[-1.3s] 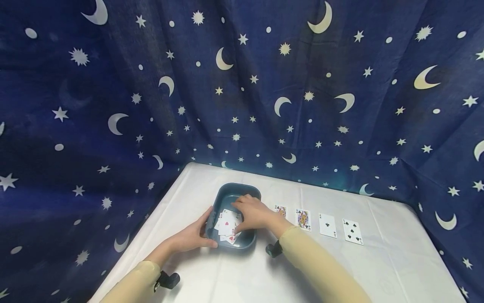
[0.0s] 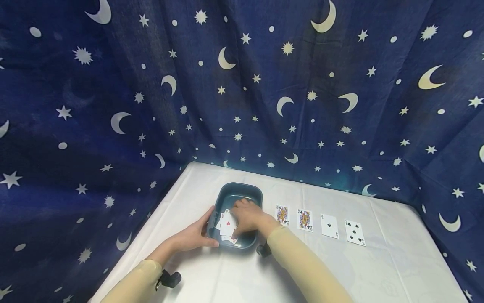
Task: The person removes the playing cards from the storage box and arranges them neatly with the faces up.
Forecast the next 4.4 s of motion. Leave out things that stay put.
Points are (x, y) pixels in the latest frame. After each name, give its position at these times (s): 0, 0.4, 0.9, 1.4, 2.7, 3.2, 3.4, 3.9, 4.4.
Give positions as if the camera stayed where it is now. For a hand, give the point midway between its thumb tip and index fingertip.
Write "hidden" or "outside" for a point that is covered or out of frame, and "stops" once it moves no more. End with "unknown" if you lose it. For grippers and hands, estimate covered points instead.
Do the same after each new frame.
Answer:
ace of hearts card: (228, 223) (228, 224) (240, 208) (312, 212) (383, 239) stops
right hand: (232, 226) (232, 226) (245, 209) (317, 214) (388, 243) unknown

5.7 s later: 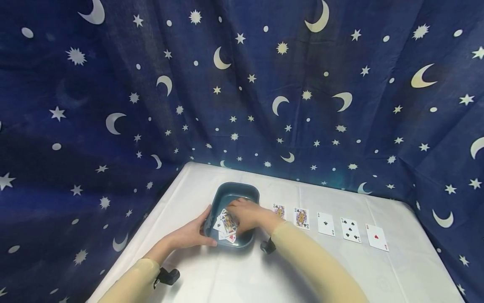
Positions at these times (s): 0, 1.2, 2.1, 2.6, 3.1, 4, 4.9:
jack of clubs card: (229, 222) (229, 222) (234, 207) (274, 205) (279, 236) (276, 242) (276, 241)
right hand: (231, 224) (231, 226) (238, 211) (279, 209) (284, 240) (281, 246) (280, 246)

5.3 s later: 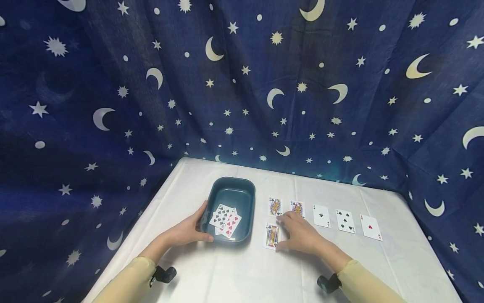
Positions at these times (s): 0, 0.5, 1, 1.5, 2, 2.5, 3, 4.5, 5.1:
ten of spades card: (222, 216) (222, 216) (222, 216) (220, 216) (220, 216) (221, 216) (221, 215) (252, 200) (288, 218)
right hand: (278, 233) (254, 212) (229, 214) (226, 218) (226, 220) (227, 219) (228, 219) (258, 202) (295, 222)

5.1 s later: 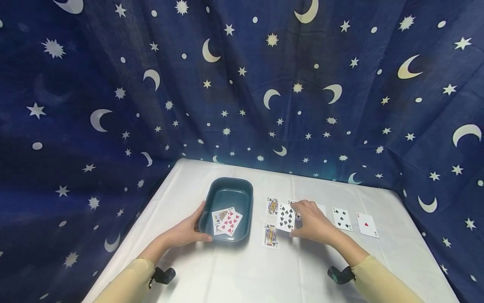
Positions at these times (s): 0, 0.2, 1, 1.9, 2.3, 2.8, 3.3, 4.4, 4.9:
ten of spades card: (286, 217) (293, 230) (296, 240) stops
right hand: (293, 220) (300, 231) (303, 242) (303, 243) (303, 243) (303, 243) (273, 216) (235, 227) (232, 226)

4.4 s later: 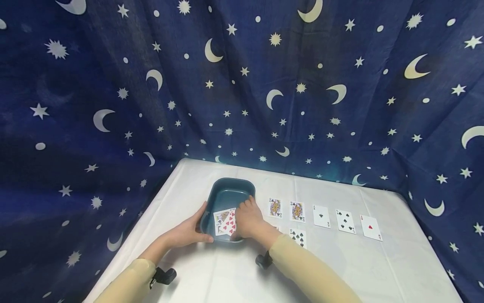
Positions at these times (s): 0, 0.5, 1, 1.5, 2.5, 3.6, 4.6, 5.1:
nine of hearts card: (231, 223) (227, 223) (226, 223) (226, 224) (224, 221) (222, 224) (247, 207) (296, 213)
right hand: (237, 228) (234, 227) (234, 226) (234, 227) (233, 223) (229, 226) (251, 209) (301, 216)

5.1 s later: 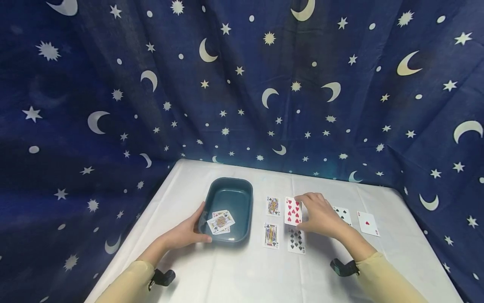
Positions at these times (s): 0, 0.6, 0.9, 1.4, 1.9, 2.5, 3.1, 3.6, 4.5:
nine of hearts card: (293, 211) (319, 234) (322, 239) (324, 243) stops
right hand: (298, 214) (325, 237) (328, 242) (328, 247) (328, 248) (328, 248) (328, 248) (307, 226) (242, 210)

